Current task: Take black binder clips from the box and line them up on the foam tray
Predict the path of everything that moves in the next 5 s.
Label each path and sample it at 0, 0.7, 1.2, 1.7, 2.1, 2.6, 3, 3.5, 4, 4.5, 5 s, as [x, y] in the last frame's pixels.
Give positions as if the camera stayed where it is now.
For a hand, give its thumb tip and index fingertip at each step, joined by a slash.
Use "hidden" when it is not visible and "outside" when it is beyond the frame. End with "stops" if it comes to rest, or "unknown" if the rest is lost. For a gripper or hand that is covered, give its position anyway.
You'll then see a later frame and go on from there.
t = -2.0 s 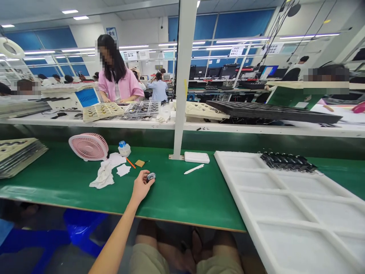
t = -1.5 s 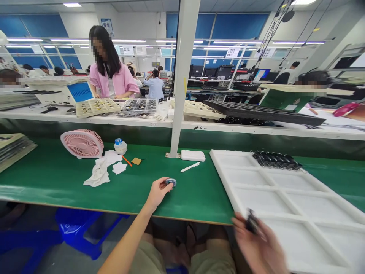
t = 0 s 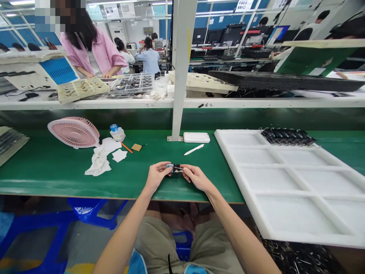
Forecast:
small blue-gray watch case: [169, 167] [168, 162] [176, 167] [179, 171] [179, 175] [177, 179] [178, 182] [178, 181] [177, 180] [184, 182] hidden
black binder clip: [177, 169] [172, 170] [177, 177] [176, 178] [173, 177] [170, 180] [169, 181] [169, 181] [169, 181] [177, 180] hidden
black binder clip: hidden hidden hidden outside [232, 192] [188, 179] [186, 181] [186, 181] [184, 181] [192, 182] [276, 134]
left hand: [174, 168]/[172, 163] [174, 163]/[170, 158] [181, 171]/[175, 162] [183, 175]/[177, 165] [181, 176]/[178, 169] [179, 179]/[179, 174] [180, 182]/[181, 176] [180, 182]/[181, 176] [181, 182]/[182, 176] [171, 169]/[176, 167] [180, 174]/[176, 170]
right hand: [184, 168]/[177, 168] [272, 272]/[263, 270] [278, 240]/[279, 240] outside [250, 202]/[235, 191] [196, 176]/[190, 177] [192, 178]/[186, 178] [194, 177]/[187, 178] [191, 178]/[185, 179] [192, 183]/[189, 180] [276, 139]/[281, 139]

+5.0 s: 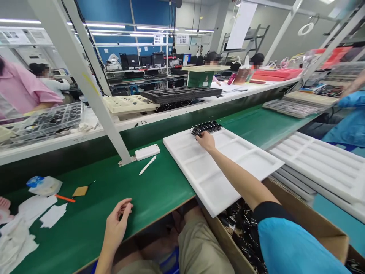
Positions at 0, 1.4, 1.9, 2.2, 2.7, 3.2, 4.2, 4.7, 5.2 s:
left hand: [131, 204]/[131, 199] [125, 207]/[128, 206] [120, 145]/[126, 148] [109, 145]/[117, 158] [119, 167]/[122, 166] [121, 166]/[120, 162] [120, 166]/[124, 165] stops
right hand: [198, 136]/[201, 136] [111, 184]/[120, 190] unknown

